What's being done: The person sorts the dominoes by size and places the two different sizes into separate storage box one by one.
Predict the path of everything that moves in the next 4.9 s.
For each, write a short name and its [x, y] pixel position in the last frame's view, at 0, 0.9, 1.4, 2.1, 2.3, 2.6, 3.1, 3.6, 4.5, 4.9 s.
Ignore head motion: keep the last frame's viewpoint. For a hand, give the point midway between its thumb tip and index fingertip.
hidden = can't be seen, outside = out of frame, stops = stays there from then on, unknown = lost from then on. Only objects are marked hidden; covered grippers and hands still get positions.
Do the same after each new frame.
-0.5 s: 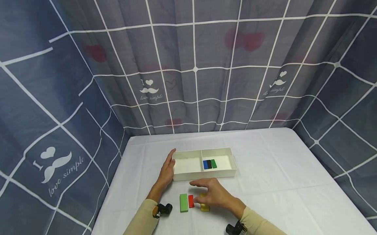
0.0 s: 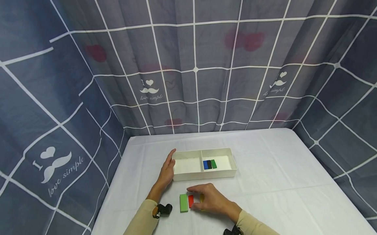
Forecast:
small red domino: [191, 201] [191, 201] [191, 201] [197, 186] [200, 179] [206, 172] [215, 161] [219, 157] [219, 162] [219, 163]
right hand: [187, 201] [188, 202] [188, 202] [196, 186] [200, 180] [206, 172] [214, 162] [217, 158] [217, 163] [217, 163]

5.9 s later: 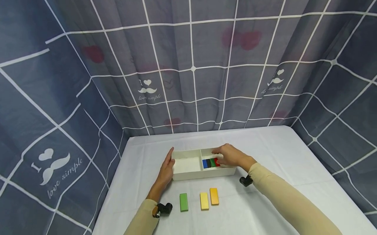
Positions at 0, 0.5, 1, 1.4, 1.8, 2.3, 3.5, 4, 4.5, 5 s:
large light green domino: [184, 202] [184, 202] [184, 202] [184, 202] [184, 202] [184, 202] [184, 202] [184, 202] [184, 202] [182, 193]
left hand: [171, 155] [168, 150] [170, 156] [174, 166] [179, 178] [181, 188] [182, 203] [183, 205] [182, 204] [180, 195]
right hand: [214, 159] [220, 146] [233, 140] [232, 146] [231, 150] stops

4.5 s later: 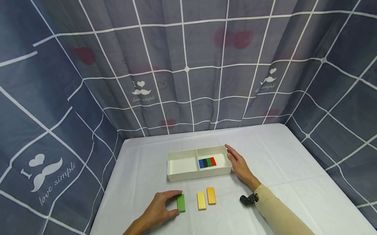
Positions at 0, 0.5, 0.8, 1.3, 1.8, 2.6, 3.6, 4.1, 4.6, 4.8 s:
large light green domino: [181, 203] [179, 194] [177, 181] [178, 165] [184, 161] [191, 162] [193, 164] stops
left hand: [179, 205] [177, 196] [174, 183] [176, 167] [182, 162] [190, 162] [192, 165] [195, 166] [196, 164] [196, 162]

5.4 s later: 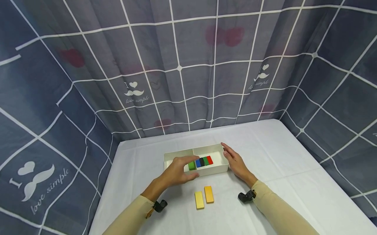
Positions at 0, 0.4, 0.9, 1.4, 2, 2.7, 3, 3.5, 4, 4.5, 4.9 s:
large yellow domino: [199, 200] [199, 200] [199, 200] [199, 200] [199, 200] [199, 200] [199, 200] [199, 200] [196, 191] [188, 175] [184, 167]
left hand: [198, 169] [200, 180] [200, 190] [199, 195] [199, 198] [200, 202] [200, 202] [199, 201] [196, 193] [188, 177] [183, 169]

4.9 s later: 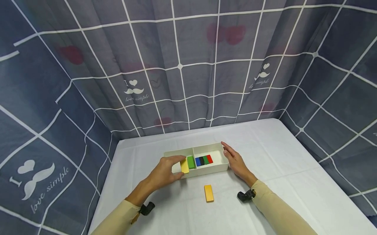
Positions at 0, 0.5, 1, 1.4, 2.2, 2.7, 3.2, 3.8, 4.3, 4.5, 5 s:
left hand: [184, 168] [183, 163] [183, 162] [183, 163] [185, 164] [185, 165] [186, 162] [190, 161] [198, 168] [200, 170] [200, 177]

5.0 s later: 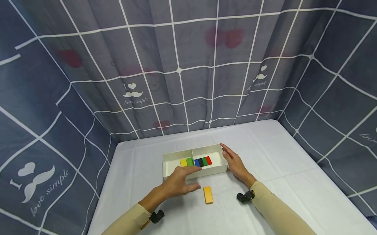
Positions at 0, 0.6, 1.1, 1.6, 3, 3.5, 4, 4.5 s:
large orange domino: [208, 195] [208, 195] [208, 195] [209, 196] [206, 191] [200, 179] [188, 168] [181, 165]
left hand: [200, 180] [207, 190] [210, 195] [210, 197] [207, 192] [200, 181] [188, 170] [180, 166]

